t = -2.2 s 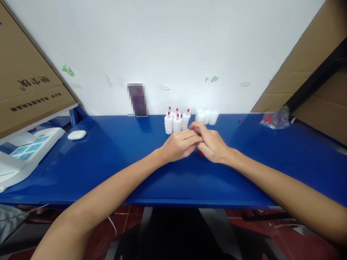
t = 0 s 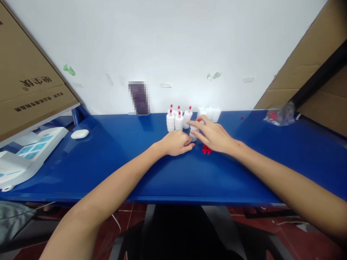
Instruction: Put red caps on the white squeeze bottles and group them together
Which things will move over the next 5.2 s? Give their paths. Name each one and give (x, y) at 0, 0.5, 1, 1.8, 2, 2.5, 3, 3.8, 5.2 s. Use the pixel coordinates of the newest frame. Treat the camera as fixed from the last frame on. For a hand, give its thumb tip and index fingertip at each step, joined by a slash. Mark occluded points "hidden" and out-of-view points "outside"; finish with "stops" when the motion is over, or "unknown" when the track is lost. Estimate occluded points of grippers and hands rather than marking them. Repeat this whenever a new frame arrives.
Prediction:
white nozzle lid: (211, 122) (214, 125) (214, 119) (203, 130) (199, 135) (190, 144) (192, 132) (191, 138) (203, 119)
left hand: (193, 145)/(182, 148) (192, 133)/(182, 141) (194, 136)/(184, 143) (195, 132)/(186, 140) (191, 126)/(186, 136) (199, 142)/(199, 141) (193, 124)/(187, 136) (194, 122)/(179, 133) (202, 139)/(191, 145)
right hand: (193, 131)/(187, 122) (208, 128)/(202, 111) (207, 118)/(203, 114) (217, 114)/(209, 113) (205, 131)/(191, 130) (190, 148)/(178, 147) (193, 133)/(196, 134) (193, 138)/(192, 139) (203, 123)/(202, 112)

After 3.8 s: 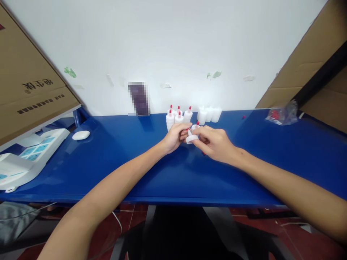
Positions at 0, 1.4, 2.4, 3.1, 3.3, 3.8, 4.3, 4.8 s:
stack of white nozzle lids with red tips: (196, 129) (196, 129) (194, 129) (193, 128) (193, 126) (191, 124) (188, 122) (187, 124)
white nozzle lid: (191, 138) (204, 119) (196, 122) (196, 122) (195, 121) (192, 120) (188, 117) (188, 118)
left hand: (194, 122)/(179, 134) (202, 139)/(191, 145) (198, 143)/(198, 139) (197, 142)/(197, 139) (197, 142)/(197, 139) (195, 139)/(195, 133) (193, 138)/(195, 132) (199, 147)/(204, 141)
right hand: (193, 139)/(192, 139) (203, 123)/(203, 112) (198, 128)/(190, 119) (198, 128)/(191, 123) (198, 128)/(193, 124) (203, 123)/(198, 119) (209, 122)/(208, 109) (202, 123)/(201, 116)

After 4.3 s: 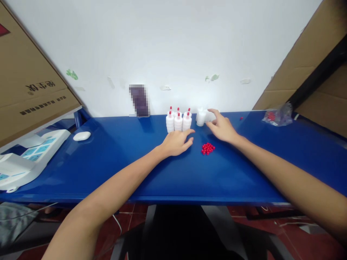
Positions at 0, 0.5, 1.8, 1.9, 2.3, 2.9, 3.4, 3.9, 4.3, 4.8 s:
stack of plain white nozzle lids: (201, 118) (198, 123) (199, 126) (199, 125) (199, 125) (199, 125) (198, 125) (199, 125) (199, 125) (201, 130)
handful of small red caps: hidden hidden hidden hidden hidden hidden hidden (203, 150) (199, 149) (195, 148)
left hand: (192, 139)/(194, 133) (198, 148)/(203, 142) (204, 154)/(207, 146) (204, 154)/(208, 148) (202, 155)/(208, 151) (202, 155)/(208, 151) (202, 154)/(208, 149) (203, 155)/(207, 149) (199, 147)/(197, 151) (195, 138)/(183, 145)
right hand: (208, 123)/(206, 111) (201, 124)/(200, 118) (203, 121)/(199, 119) (203, 122)/(199, 118) (203, 122)/(199, 119) (202, 122)/(199, 119) (202, 122)/(199, 119) (202, 122)/(199, 119) (203, 121)/(199, 120) (200, 123)/(204, 124)

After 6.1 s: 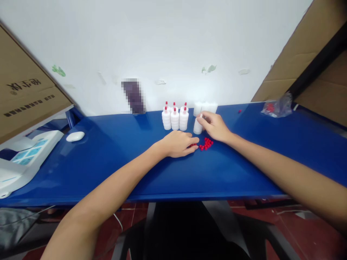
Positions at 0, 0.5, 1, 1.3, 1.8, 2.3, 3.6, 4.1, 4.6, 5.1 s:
stack of plain white nozzle lids: (198, 126) (198, 126) (198, 126) (198, 126) (198, 126) (198, 126) (198, 129) (199, 131) (199, 136) (195, 135)
handful of small red caps: (194, 145) (191, 146) (191, 146) (191, 146) (191, 147) hidden (182, 131) hidden hidden hidden
white nozzle lid: hidden hidden hidden hidden hidden hidden hidden (195, 131) (196, 136) (189, 136)
left hand: (197, 147)/(192, 146) (198, 149)/(186, 146) (194, 151)/(184, 147) (192, 149)/(184, 148) (198, 149)/(185, 148) (199, 146)/(187, 149) (194, 126)/(182, 137) (194, 133)/(184, 141) (193, 141)/(187, 144) (186, 135)/(175, 143)
right hand: (197, 118)/(198, 122) (197, 118)/(198, 122) (197, 118)/(198, 122) (197, 118)/(198, 123) (197, 118)/(198, 123) (197, 118)/(199, 124) (193, 131)/(190, 130) (191, 139)/(191, 133) (188, 139)/(196, 139) (184, 135)/(195, 138)

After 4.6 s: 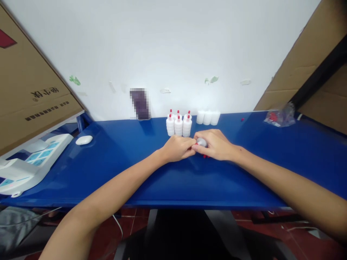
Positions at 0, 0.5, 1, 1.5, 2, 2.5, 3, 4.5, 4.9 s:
stack of plain white nozzle lids: (202, 142) (199, 142) (211, 131) (202, 140) (198, 148) (197, 149) (197, 149) hidden (203, 141)
white nozzle lid: (199, 142) (194, 142) (172, 138) (170, 138) (167, 139) stops
white nozzle lid: hidden hidden hidden (201, 141) (195, 148) (195, 149) (194, 149) (169, 137) (169, 137)
left hand: (197, 147)/(191, 150) (190, 142)/(179, 149) (174, 138)/(161, 143) (183, 138)/(172, 144) (196, 153)/(187, 152) (195, 152)/(187, 154) (195, 154)/(185, 158) (173, 134)/(162, 141) (177, 132)/(166, 141)
right hand: (191, 146)/(199, 146) (188, 141)/(199, 145) (194, 137)/(203, 134) (189, 144)/(197, 143) (186, 152)/(199, 152) (193, 152)/(200, 156) (189, 152)/(198, 155) (196, 134)/(208, 144) (193, 139)/(203, 145)

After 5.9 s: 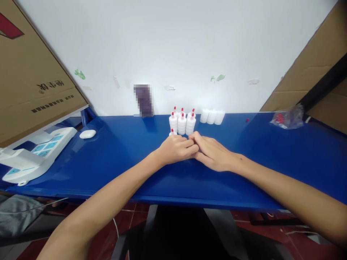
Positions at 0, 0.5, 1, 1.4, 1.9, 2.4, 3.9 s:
stack of plain white nozzle lids: hidden hidden (198, 141) (204, 136) (208, 141) (207, 143) (207, 138)
white nozzle lid: hidden hidden (195, 141) (172, 123) (173, 131) stops
left hand: (201, 151)/(189, 151) (203, 153)/(193, 150) (192, 144)/(182, 146) (173, 121)/(161, 130) (177, 124)/(165, 133) (198, 156)/(183, 156) (188, 167)/(178, 160)
right hand: (193, 152)/(194, 148) (196, 151)/(188, 144) (192, 145)/(188, 133) (202, 138)/(197, 131) (202, 142)/(197, 142) (203, 139)/(202, 144) (205, 136)/(200, 138)

